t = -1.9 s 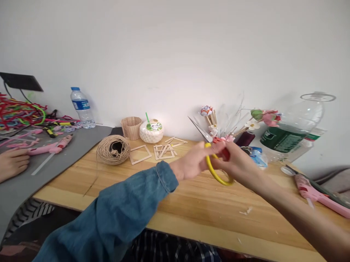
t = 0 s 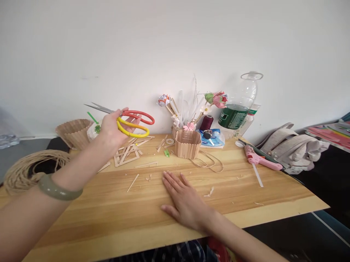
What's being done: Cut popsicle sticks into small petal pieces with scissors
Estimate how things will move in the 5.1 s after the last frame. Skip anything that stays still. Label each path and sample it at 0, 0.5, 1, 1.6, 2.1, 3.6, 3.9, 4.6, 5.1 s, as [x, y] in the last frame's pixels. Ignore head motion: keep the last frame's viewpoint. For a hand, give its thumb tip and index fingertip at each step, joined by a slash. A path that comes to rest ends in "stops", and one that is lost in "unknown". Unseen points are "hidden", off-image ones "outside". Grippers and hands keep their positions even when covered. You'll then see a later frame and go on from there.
red and yellow handled scissors: [121, 119] [117, 130] [120, 134] [117, 129] [128, 126] [208, 128] [206, 131] [203, 131] [202, 131]
narrow popsicle stick: [147, 164] [147, 164] [147, 164] [147, 164] [147, 164] [147, 164] [147, 164] [167, 165] [161, 158]
left hand: [122, 112]/[126, 108] [117, 123]/[121, 117] [121, 126]/[126, 122] [118, 120]/[122, 117] [127, 116]/[134, 114] [143, 159]/[145, 164] [151, 174]/[155, 175] [160, 169]/[168, 164] [154, 155]/[156, 159]
right hand: [161, 209]/[160, 181] [180, 171]/[178, 159] [195, 174]/[195, 163] [148, 163]/[147, 152] [183, 165]/[178, 158] [202, 131]/[196, 136] [197, 135]/[192, 138] stops

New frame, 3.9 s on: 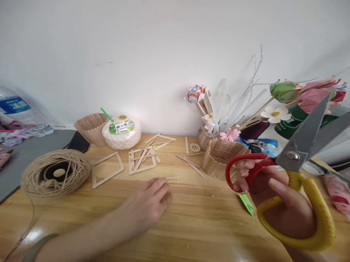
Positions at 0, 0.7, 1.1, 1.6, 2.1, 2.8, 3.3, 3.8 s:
red and yellow handled scissors: [290, 169] [283, 169] [278, 168] [271, 169] [253, 174] [246, 174] [249, 173] [269, 177]
narrow popsicle stick: [170, 178] [190, 189] [183, 177] [174, 164] [174, 164] [174, 164] [174, 164] hidden
left hand: [167, 200]/[173, 199] [179, 194]/[192, 186] [173, 169]/[175, 173] [160, 184]/[162, 180] [152, 165]/[156, 165] [151, 203]/[150, 209] [181, 180]/[181, 183] [214, 189]/[217, 191]
right hand: [263, 173]/[247, 172] [261, 173]/[245, 174] [260, 176]/[243, 172] [256, 178]/[240, 174] [237, 184]/[230, 184] [232, 181]/[223, 185] [235, 181]/[222, 179] [254, 187]/[238, 181]

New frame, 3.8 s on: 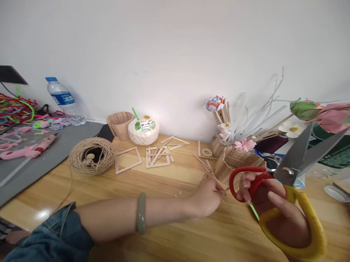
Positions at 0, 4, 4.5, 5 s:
red and yellow handled scissors: [283, 182] hidden hidden [217, 198]
thin popsicle stick strip: hidden [188, 189] [187, 185] [183, 184]
left hand: [226, 193]/[229, 196] [197, 178]/[190, 183] [196, 179]/[189, 183] [192, 178]/[191, 181]

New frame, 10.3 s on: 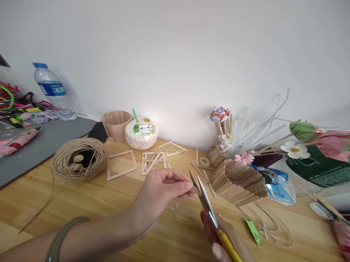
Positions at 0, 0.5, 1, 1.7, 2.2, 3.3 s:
red and yellow handled scissors: hidden hidden [214, 217] [251, 218] [254, 220] [219, 213]
thin popsicle stick strip: [189, 187] [188, 186] [185, 181] [210, 223] [212, 225] [190, 203]
left hand: [196, 183]/[191, 185] [196, 183]/[193, 185] [194, 180]/[191, 182] [203, 230]/[219, 238] [195, 238]/[218, 233] [200, 199]/[196, 193]

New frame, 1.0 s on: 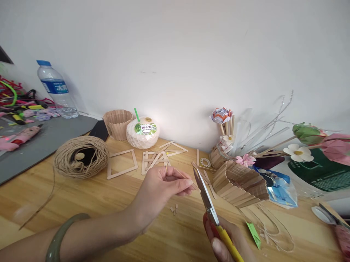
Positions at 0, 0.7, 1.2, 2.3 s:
red and yellow handled scissors: [214, 218] [252, 221] [255, 222] [220, 215]
thin popsicle stick strip: [186, 182] [211, 224] [212, 227] [191, 204]
left hand: [195, 181]/[192, 183] [204, 231]/[219, 240] [195, 239]/[218, 235] [201, 201]/[196, 194]
right hand: [210, 240]/[215, 248] [213, 223]/[220, 219] [214, 221]/[219, 224] [211, 217]/[226, 217]

